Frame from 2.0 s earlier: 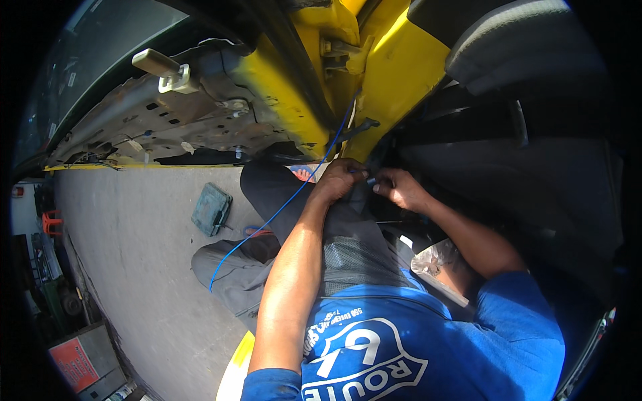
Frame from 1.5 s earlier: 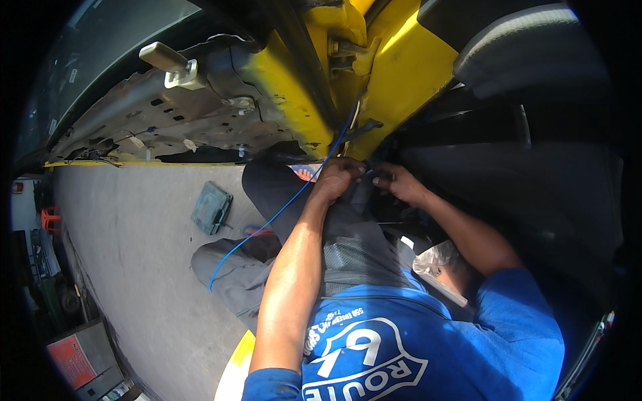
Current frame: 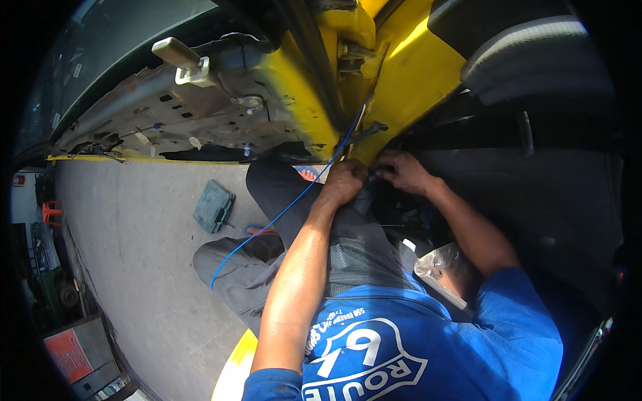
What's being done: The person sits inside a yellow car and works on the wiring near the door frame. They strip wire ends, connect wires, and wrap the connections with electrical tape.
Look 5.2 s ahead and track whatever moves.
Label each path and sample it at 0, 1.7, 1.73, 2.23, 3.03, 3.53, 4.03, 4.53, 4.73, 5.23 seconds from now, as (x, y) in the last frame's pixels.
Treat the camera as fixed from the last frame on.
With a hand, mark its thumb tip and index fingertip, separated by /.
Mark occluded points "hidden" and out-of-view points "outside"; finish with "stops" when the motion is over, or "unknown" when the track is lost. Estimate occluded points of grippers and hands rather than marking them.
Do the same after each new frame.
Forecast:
roll of black electrical tape: (371, 175) (369, 171) (370, 172) (376, 167) (374, 158) (377, 170) (378, 157) (373, 156) (382, 158) (376, 163)
left hand: (367, 176)/(364, 169) (380, 180)/(369, 156) (382, 183)/(370, 156) (384, 184)/(373, 154) (360, 149)/(364, 142) (382, 185)/(374, 158) (384, 160)/(380, 166) (378, 158)/(376, 154) (372, 161)/(373, 151) (384, 185)/(368, 164)
right hand: (381, 175)/(374, 168) (390, 171)/(382, 163) (390, 171)/(382, 163) (390, 175)/(389, 167) (391, 172)/(387, 165) (391, 174)/(383, 167) (392, 173)/(389, 166) (391, 170)/(389, 164) (392, 168)/(391, 162) (391, 173)/(391, 170)

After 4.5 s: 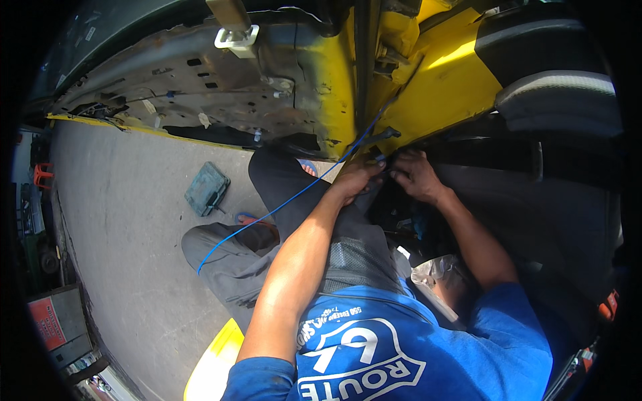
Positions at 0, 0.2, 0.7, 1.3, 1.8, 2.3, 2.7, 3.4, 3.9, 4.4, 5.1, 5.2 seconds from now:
roll of black electrical tape: (379, 160) (389, 164) (380, 168) (386, 179) (386, 164) (380, 174) (391, 187) (383, 189) hidden hidden hidden hidden
left hand: (385, 163)/(382, 159) (379, 165)/(380, 155) (385, 190)/(371, 168) (386, 176)/(384, 165) (391, 174)/(387, 173) (385, 188)/(382, 167) (391, 190)/(384, 183) (384, 189)/(380, 186) (386, 191)/(375, 182) (371, 183)/(364, 181) (376, 186)/(372, 177) (377, 187)/(373, 178)
right hand: (396, 177)/(393, 171) (396, 174)/(396, 169) (395, 179)/(395, 176) (396, 173)/(396, 167) (396, 180)/(394, 175) (395, 174)/(390, 171) (396, 181)/(394, 177) (384, 190)/(379, 192) (401, 224)/(403, 220) (377, 233)/(374, 211) (396, 171)/(394, 156) (393, 172)/(390, 158)

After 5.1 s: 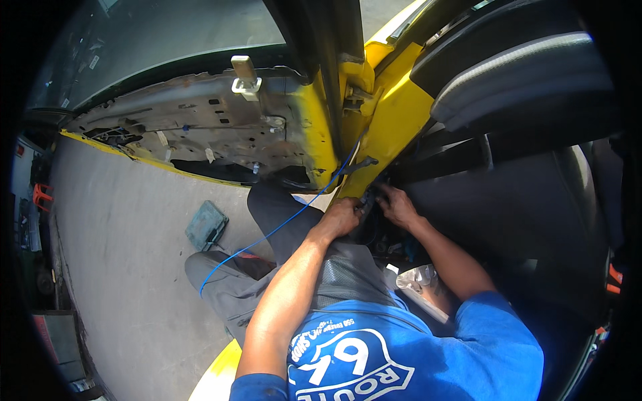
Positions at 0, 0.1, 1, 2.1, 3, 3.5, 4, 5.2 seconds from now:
blue wire: (280, 227) (280, 227) (296, 214) (286, 185) (292, 206) stops
spool of green-striped wire: hidden hidden hidden hidden (225, 324) (247, 323) (187, 321) (151, 310)
left hand: (362, 212)/(358, 205) (362, 212)/(359, 205) (303, 219)/(292, 200) (222, 233)/(218, 234) (188, 291)/(183, 288) (253, 321)/(249, 334) (188, 324)/(189, 328) (144, 301)/(156, 278)
right hand: (379, 197)/(376, 183) (377, 198)/(373, 186) (404, 204)/(409, 203) (404, 212)/(408, 211) (430, 205)/(434, 199) (418, 208)/(423, 200) (318, 223)/(321, 212) (178, 262)/(155, 243)

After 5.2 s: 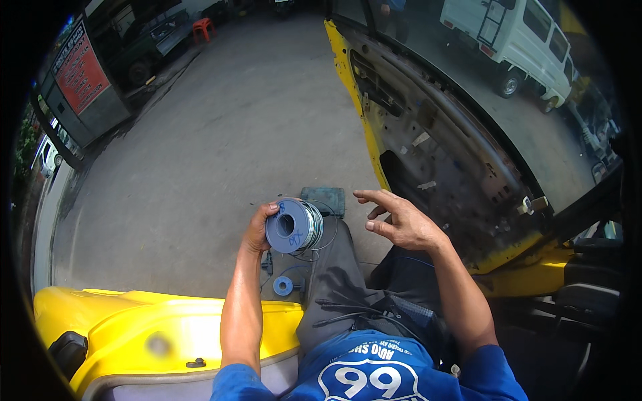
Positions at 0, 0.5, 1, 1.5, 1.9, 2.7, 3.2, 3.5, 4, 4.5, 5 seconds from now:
spool of green-striped wire: (293, 226) (301, 243) (302, 231) (288, 245) (286, 270) (295, 267) stops
length of green-striped wire: (329, 233) (381, 175) (396, 207) (376, 252) (369, 271) (411, 269) (440, 304) (449, 307) (504, 323) (496, 298) (407, 291)
left hand: (274, 206)/(297, 203) (281, 214)/(313, 199) (306, 248)/(300, 222) (293, 257)/(283, 238) (284, 267)/(275, 266) (288, 220)/(306, 217) (416, 297)/(414, 295) (438, 314)/(447, 301) (432, 312)/(432, 308) (495, 300)/(498, 294) (508, 264)/(512, 258)
right hand: (367, 227)/(359, 194) (458, 153)/(442, 157) (485, 185)/(477, 184) (455, 239)/(465, 241) (453, 246)/(471, 257) (421, 295)/(430, 296) (458, 321)/(459, 318) (457, 315)/(459, 310) (568, 331)/(564, 327) (500, 301)/(499, 299) (526, 303)/(532, 294)

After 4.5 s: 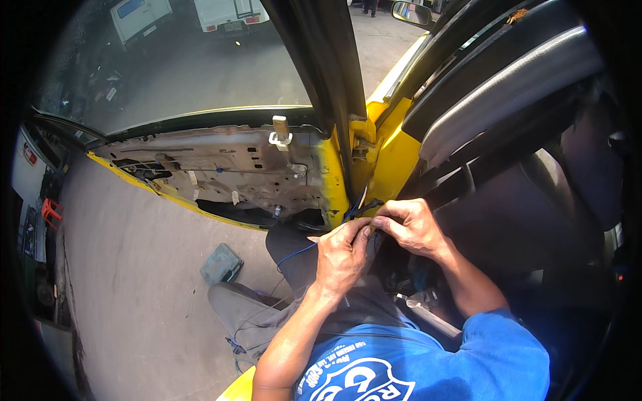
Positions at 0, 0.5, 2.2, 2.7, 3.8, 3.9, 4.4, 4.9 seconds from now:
length of green-striped wire: (370, 224) (312, 281) (285, 294) (280, 301) (266, 289) (266, 288) (279, 257) (218, 234)
left hand: (370, 227)/(369, 217) (369, 173)/(370, 163) (370, 176)/(367, 173) (376, 174)/(373, 172) (223, 329)/(220, 328) (223, 328)/(221, 328) (219, 301)/(216, 298) (134, 269)/(132, 279)
right hand: (377, 222)/(377, 220) (426, 181)/(425, 167) (409, 204)/(405, 189) (410, 203)/(404, 179) (437, 230)/(427, 223) (436, 234)/(427, 229) (466, 270)/(466, 266) (472, 265)/(471, 262)

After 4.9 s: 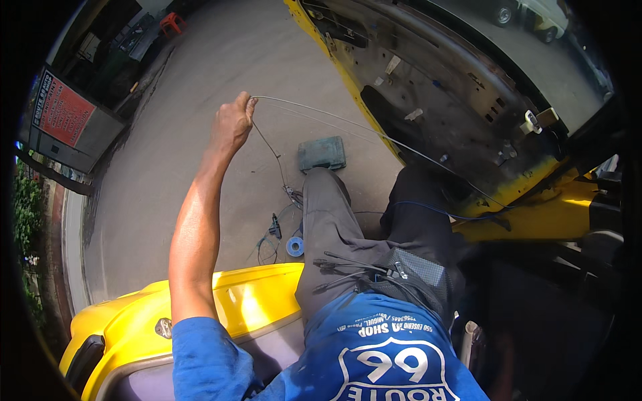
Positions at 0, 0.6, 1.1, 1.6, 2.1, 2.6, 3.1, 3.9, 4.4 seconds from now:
length of green-striped wire: (371, 130) (534, 291) (502, 225) (492, 249) (470, 297) (487, 249) (461, 274) (469, 271) (494, 271)
left hand: (257, 100)/(245, 107) (217, 178)/(219, 155) (488, 231)/(475, 240) (164, 377)/(167, 362) (435, 233)/(432, 237) (413, 250)/(414, 257) (451, 274)/(458, 272) (442, 271)/(449, 264) (453, 252)/(453, 250)
right hand: (492, 337)/(493, 334) (489, 342)/(484, 338) (319, 306)/(315, 295) (325, 271)/(322, 261) (504, 368)/(511, 307) (542, 254)/(543, 250) (457, 296)/(469, 259) (487, 284)/(492, 280) (523, 298)/(525, 289)

